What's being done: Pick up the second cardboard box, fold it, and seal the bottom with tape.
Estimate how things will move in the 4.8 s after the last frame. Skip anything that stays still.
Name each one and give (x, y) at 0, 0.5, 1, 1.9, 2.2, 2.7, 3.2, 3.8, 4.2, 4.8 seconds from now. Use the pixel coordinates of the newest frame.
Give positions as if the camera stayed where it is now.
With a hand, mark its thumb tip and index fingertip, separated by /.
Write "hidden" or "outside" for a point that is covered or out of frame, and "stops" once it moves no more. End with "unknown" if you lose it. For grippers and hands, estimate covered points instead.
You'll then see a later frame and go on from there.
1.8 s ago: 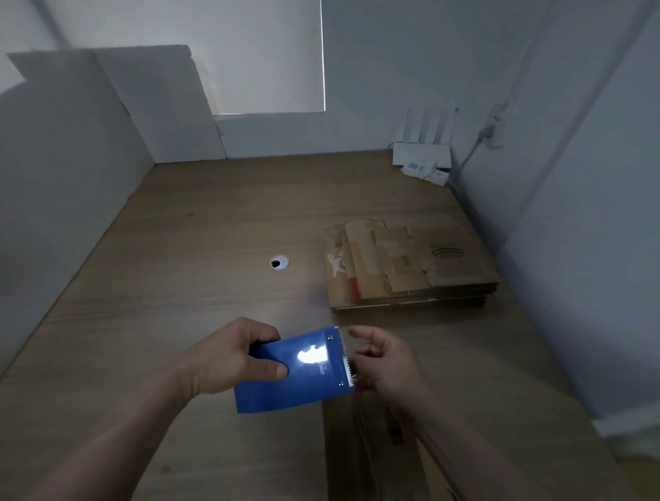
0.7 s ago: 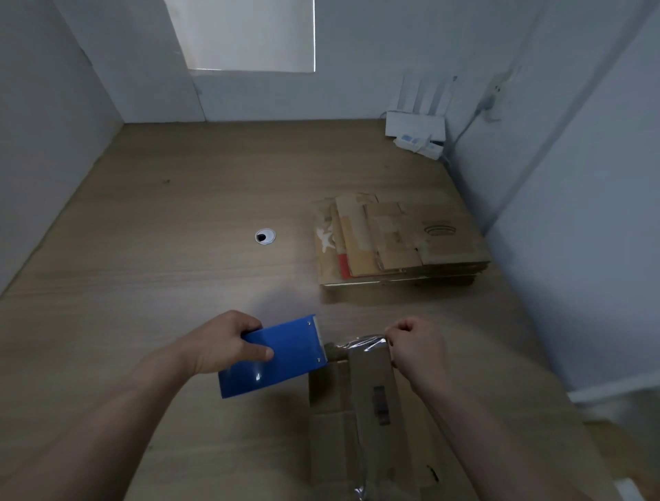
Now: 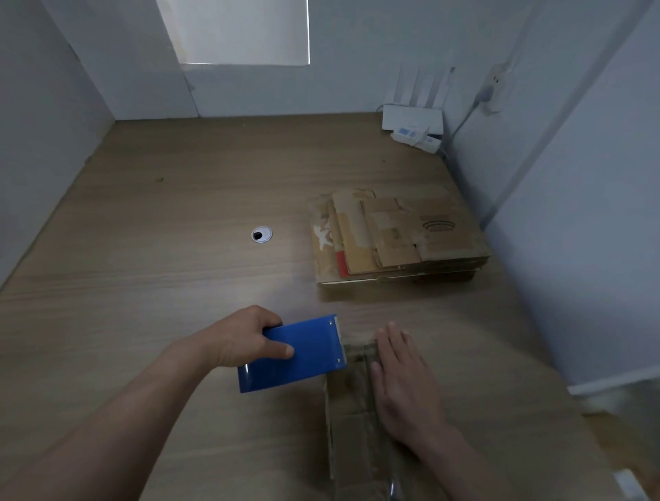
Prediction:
blue tape dispenser: (291, 353) (248, 360) (289, 355) (245, 374) (229, 377) (212, 372) (222, 363) (234, 355) (229, 357) (234, 362)
taped cardboard box with barcode: (373, 424) (370, 426) (372, 424) (358, 419) (355, 423) (352, 430) (343, 435) (383, 399) (385, 405) (389, 430)
left hand: (293, 349)/(281, 350) (253, 354)/(237, 355) (294, 335)/(285, 334) (248, 358)/(226, 362) (231, 361)/(210, 366) (215, 356)/(192, 360) (224, 347)/(198, 356) (236, 339)/(211, 347) (231, 342)/(203, 353) (235, 346)/(210, 357)
right hand: (374, 360)/(382, 325) (374, 362)/(380, 327) (372, 357)/(382, 322) (326, 366)/(329, 334) (306, 375)/(339, 360) (302, 354)/(315, 342) (337, 368)/(364, 367) (399, 349)/(409, 299) (348, 371)/(386, 330) (324, 373)/(328, 372)

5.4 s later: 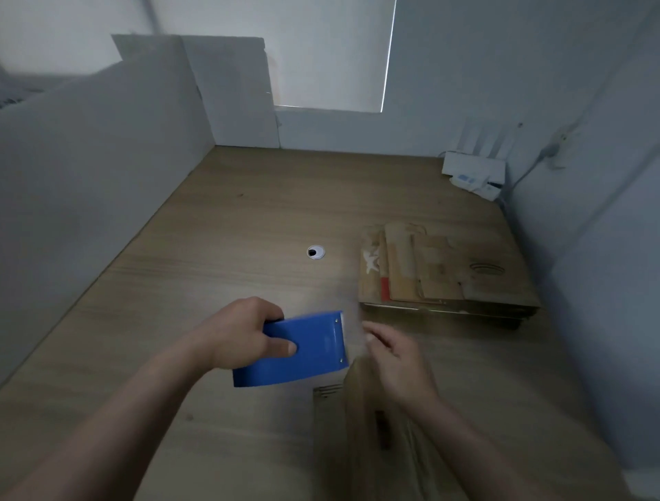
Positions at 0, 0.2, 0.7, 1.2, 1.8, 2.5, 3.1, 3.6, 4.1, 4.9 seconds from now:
blue tape dispenser: (290, 350) (313, 346) (334, 354) (344, 353) (314, 339) (318, 353) (315, 355) (281, 359) (323, 356) (288, 355)
left hand: (293, 343)/(275, 342) (309, 343)/(295, 341) (327, 352)/(321, 346) (338, 352)/(334, 346) (316, 333)/(299, 338) (323, 346)/(308, 348) (315, 351)/(305, 351) (287, 353)/(274, 355) (330, 334)/(322, 330) (291, 348)/(275, 342)
right hand: (370, 339)/(361, 322) (370, 333)/(357, 320) (377, 350)/(370, 345) (391, 355)/(390, 359) (433, 341)/(435, 347) (425, 355)/(423, 358) (397, 366)/(405, 339) (393, 368)/(402, 340) (393, 365)/(402, 338) (393, 371)/(400, 343)

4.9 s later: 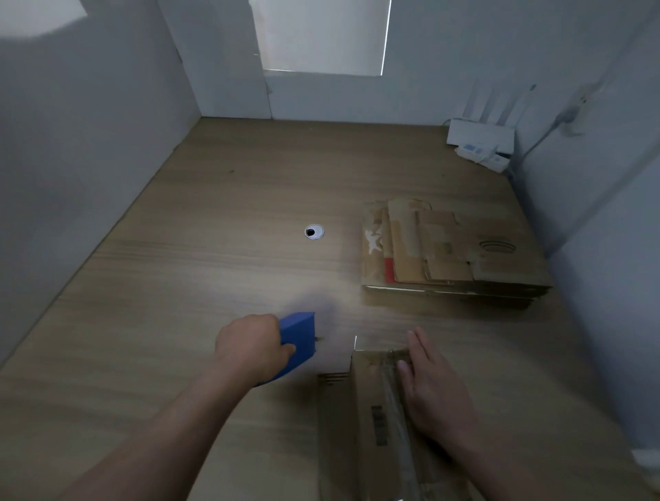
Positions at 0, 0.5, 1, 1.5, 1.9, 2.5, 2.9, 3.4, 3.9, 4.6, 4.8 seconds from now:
blue tape dispenser: (290, 345) (230, 368) (213, 393) (209, 402) stops
left hand: (293, 338)/(276, 332) (238, 398)/(227, 391) (218, 430)/(205, 414) (323, 375)/(314, 349) (379, 350)/(370, 357) (358, 334)/(363, 364) (361, 334)/(364, 362) (410, 429)/(387, 382) (413, 471)/(371, 409) (404, 493)/(360, 403) (371, 398)/(384, 396)
right hand: (402, 359)/(409, 330) (402, 359)/(411, 330) (402, 360)/(412, 330) (402, 359)/(411, 329) (407, 357)/(406, 339) (391, 343)/(398, 363) (416, 340)/(403, 353) (441, 367)/(441, 340) (475, 466)/(453, 425) (445, 445)/(433, 426) (455, 386)/(422, 398)

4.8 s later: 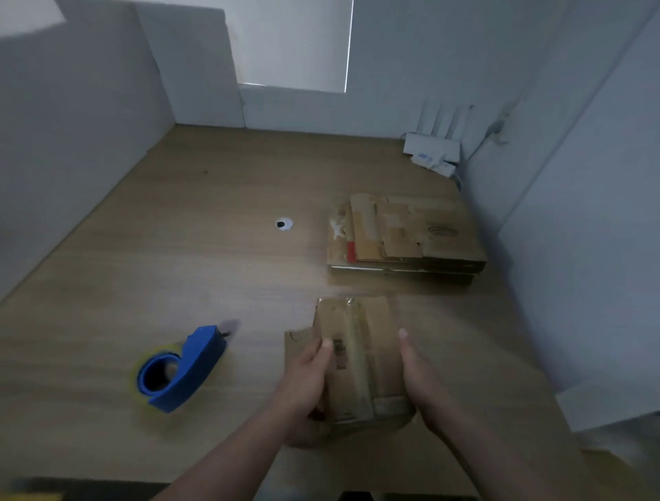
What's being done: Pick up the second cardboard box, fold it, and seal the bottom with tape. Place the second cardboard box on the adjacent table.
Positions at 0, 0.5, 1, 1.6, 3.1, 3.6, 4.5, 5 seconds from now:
taped cardboard box with barcode: (361, 362) (346, 358) (347, 370) (310, 364) outside outside outside outside
left hand: (329, 337)/(342, 339) (310, 332)/(315, 336) (333, 438)/(301, 366) (285, 463)/(271, 410) unknown
right hand: (400, 327)/(376, 346) (377, 347)/(367, 342) (360, 407)/(370, 363) (358, 421)/(350, 392) unknown

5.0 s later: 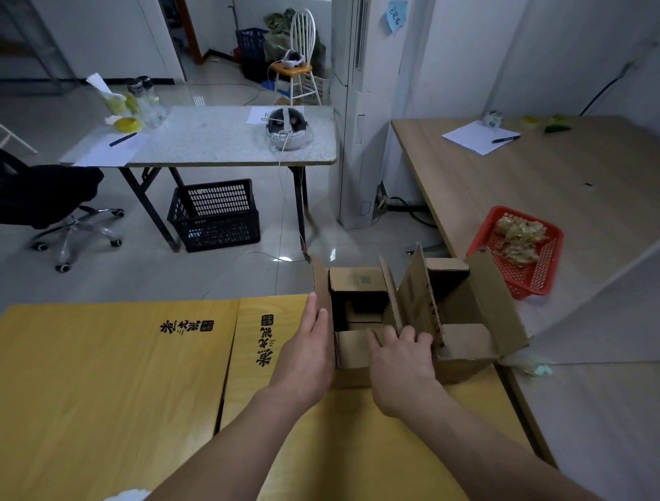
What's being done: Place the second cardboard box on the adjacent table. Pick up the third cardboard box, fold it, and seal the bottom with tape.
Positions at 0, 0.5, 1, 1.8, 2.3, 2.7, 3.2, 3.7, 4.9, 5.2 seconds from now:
taped cardboard box with barcode: (359, 322) (368, 325) (364, 322) (372, 305) (372, 295) (372, 295) (372, 295) hidden hidden hidden
left hand: (320, 356)/(320, 306) (321, 359)/(319, 303) (331, 355)/(329, 298) (323, 385)/(329, 328) outside/(441, 443) outside unknown
right hand: (386, 381)/(373, 321) (386, 376)/(386, 354) (392, 365)/(394, 364) (406, 383)/(400, 335) outside/(525, 496) outside unknown

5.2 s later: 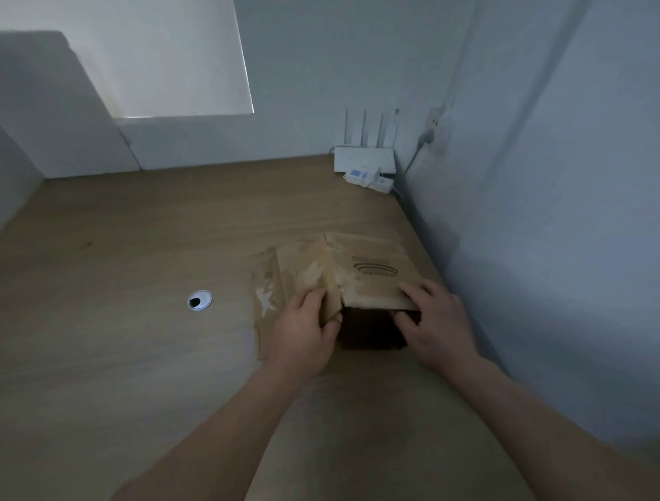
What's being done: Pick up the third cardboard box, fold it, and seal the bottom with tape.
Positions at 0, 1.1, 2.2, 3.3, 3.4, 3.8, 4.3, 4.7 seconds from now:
small cardboard box with arc logo: (363, 291) outside outside outside outside outside outside outside
left hand: (338, 312)/(326, 289) (261, 476)/(235, 482) (258, 468)/(242, 484) outside outside outside outside outside
right hand: (395, 311)/(400, 283) (317, 490)/(332, 490) (347, 444)/(344, 452) (335, 485)/(326, 470) (335, 484)/(326, 471) (340, 484)/(334, 476) (337, 490)/(336, 467) outside

